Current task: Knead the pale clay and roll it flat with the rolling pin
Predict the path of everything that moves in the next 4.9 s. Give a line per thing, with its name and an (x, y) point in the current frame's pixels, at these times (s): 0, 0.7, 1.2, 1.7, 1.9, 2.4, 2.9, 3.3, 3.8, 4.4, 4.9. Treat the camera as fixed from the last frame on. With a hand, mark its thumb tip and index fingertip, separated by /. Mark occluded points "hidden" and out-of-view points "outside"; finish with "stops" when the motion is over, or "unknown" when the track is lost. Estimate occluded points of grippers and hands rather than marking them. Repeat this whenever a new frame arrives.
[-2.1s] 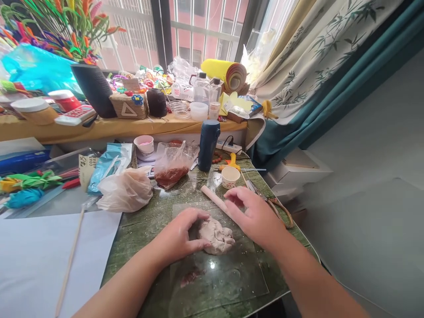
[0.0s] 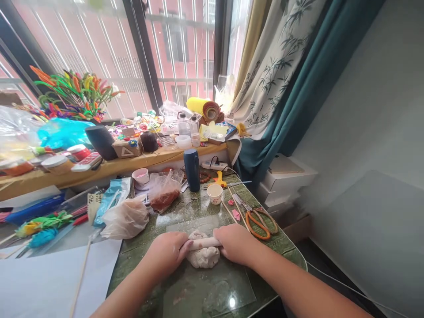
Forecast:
wooden rolling pin: (203, 243) (203, 249) (204, 250) (198, 232) (197, 231) (197, 231) (200, 234) (199, 235) (198, 234) (195, 235) (191, 234)
left hand: (189, 241)/(182, 252) (187, 244)/(181, 258) (186, 241)/(182, 255) (181, 230)/(175, 243) (181, 226)/(177, 238) (181, 226)/(178, 236) (183, 229)/(176, 241) (184, 230)/(180, 243) (182, 232)/(177, 242) (184, 247)/(181, 243) (173, 242)/(175, 237)
right hand: (222, 246)/(221, 243) (224, 255)/(227, 250) (224, 255)/(225, 251) (218, 235)/(220, 228) (215, 233)/(216, 228) (214, 229)/(216, 227) (217, 235)/(218, 231) (218, 235)/(217, 231) (219, 237)/(218, 232) (217, 231)/(213, 229) (216, 229)/(211, 224)

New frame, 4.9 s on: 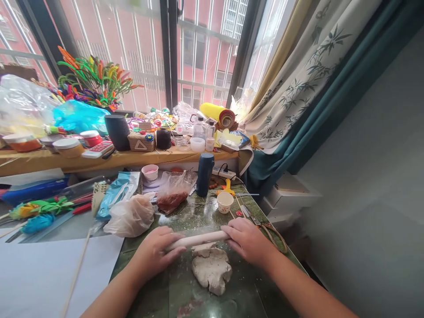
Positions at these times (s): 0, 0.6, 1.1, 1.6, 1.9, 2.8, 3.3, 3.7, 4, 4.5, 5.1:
wooden rolling pin: (201, 238) (207, 246) (210, 243) (209, 244) (210, 250) (213, 253) (213, 254) (212, 250) (216, 256) (213, 258) (214, 249)
left hand: (182, 245)/(184, 240) (190, 258)/(189, 256) (196, 247)/(188, 253) (196, 252)/(187, 256) (195, 249)/(187, 262) (195, 256)/(186, 263) (194, 248)/(187, 263) (195, 245)/(187, 260) (194, 256)/(186, 265) (196, 270)/(192, 251) (198, 259)/(185, 261)
right hand: (227, 238)/(221, 231) (234, 250)/(232, 247) (226, 245)/(227, 241) (232, 243)/(229, 240) (234, 247)/(229, 248) (238, 252)/(234, 247) (232, 256)/(235, 252) (232, 252)/(232, 246) (242, 253)/(240, 251) (240, 263)/(239, 262) (241, 254)/(242, 254)

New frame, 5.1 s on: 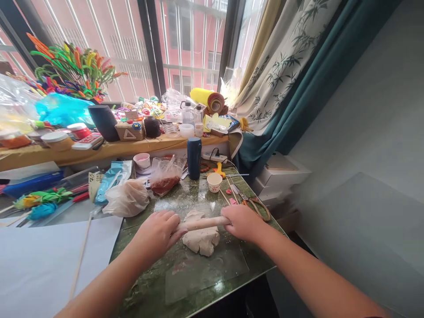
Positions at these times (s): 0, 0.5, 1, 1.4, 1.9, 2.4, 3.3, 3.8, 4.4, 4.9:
pale clay lump: (201, 235) (201, 235) (201, 235) (201, 235) (201, 235) (201, 235) (201, 235) (203, 236) (200, 238) (189, 235)
wooden rolling pin: (202, 223) (204, 237) (203, 232) (205, 243) (203, 239) (205, 252) (207, 212) (219, 213) stops
left hand: (187, 232)/(176, 235) (186, 235)/(178, 245) (185, 231)/(176, 240) (185, 242)/(178, 252) (185, 231)/(179, 246) (184, 246)/(177, 258) (176, 214)/(171, 202) (198, 220)/(196, 209) (196, 210)/(196, 213) (179, 214)/(186, 212)
right hand: (228, 227)/(228, 227) (226, 240)/(230, 238) (226, 234)/(227, 232) (228, 250)/(229, 247) (226, 245)/(228, 241) (229, 255)/(229, 252) (228, 227)/(225, 222) (205, 264)/(212, 222) (198, 264)/(207, 223) (176, 248)/(188, 212)

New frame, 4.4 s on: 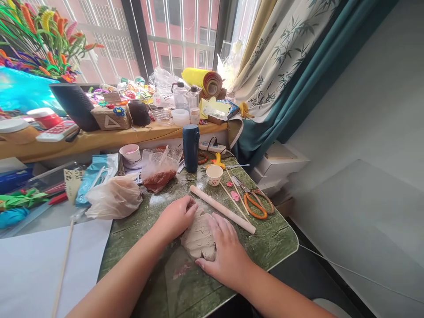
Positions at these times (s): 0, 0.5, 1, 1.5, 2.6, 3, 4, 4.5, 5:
pale clay lump: (200, 236) (189, 234) (191, 245) (194, 249) (209, 255) (204, 240) (204, 230) (192, 218) (197, 244)
left hand: (195, 206)/(194, 210) (175, 211)/(183, 208) (175, 211)/(183, 209) (175, 211)/(183, 209) (197, 298)/(205, 228) (191, 266)/(199, 224) (185, 255)/(189, 216) (178, 232)/(185, 218) (189, 264)/(196, 253)
right hand: (200, 264)/(207, 219) (174, 250)/(186, 209) (188, 280)/(175, 234) (191, 290)/(187, 232) (226, 286)/(212, 225) (215, 272)/(209, 216) (211, 252)/(219, 227) (204, 237)/(206, 205) (209, 263)/(204, 248)

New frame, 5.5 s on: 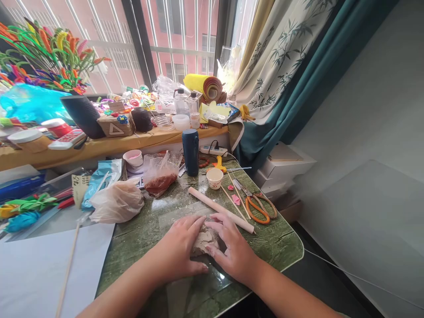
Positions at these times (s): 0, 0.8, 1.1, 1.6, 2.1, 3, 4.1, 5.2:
pale clay lump: (203, 240) (206, 241) (191, 218) (187, 222) (196, 225) (187, 231) stops
wooden rolling pin: (221, 209) (221, 209) (221, 209) (221, 209) (221, 209) (208, 208) (196, 223) (190, 226)
left hand: (201, 268)/(206, 220) (202, 257)/(209, 224) (190, 230)/(189, 208) (191, 211)/(197, 211) (197, 240)/(201, 219) (169, 209)/(172, 200) (187, 199)/(185, 205) (179, 207)/(174, 217)
right hand: (209, 249)/(206, 225) (215, 261)/(218, 226) (211, 269)/(217, 220) (210, 249)/(215, 220) (206, 213)/(195, 203) (226, 231)/(214, 215) (210, 224)/(220, 236) (204, 235)/(212, 236)

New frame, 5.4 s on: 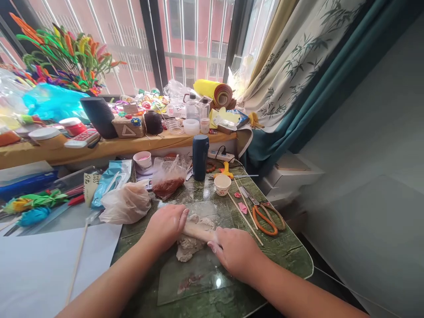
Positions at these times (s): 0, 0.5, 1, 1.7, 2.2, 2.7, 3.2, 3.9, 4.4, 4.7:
wooden rolling pin: (199, 232) (199, 227) (199, 232) (194, 233) (193, 235) (190, 247) (190, 248) (194, 238) (190, 245) (188, 250)
left hand: (188, 211)/(183, 222) (194, 206)/(186, 219) (182, 210)/(175, 219) (179, 213)/(174, 223) (177, 215)/(173, 224) (176, 225)/(171, 236) (174, 228)/(170, 238) (181, 221)/(176, 229) (181, 241)/(179, 233) (177, 243)/(174, 238)
right hand: (212, 243)/(219, 245) (213, 228)/(223, 245) (212, 242)/(218, 239) (213, 244)/(207, 244) (212, 252)/(206, 240) (209, 264)/(199, 250) (209, 262)/(199, 248) (216, 257)/(201, 240) (214, 274)/(198, 256) (216, 271)/(197, 258)

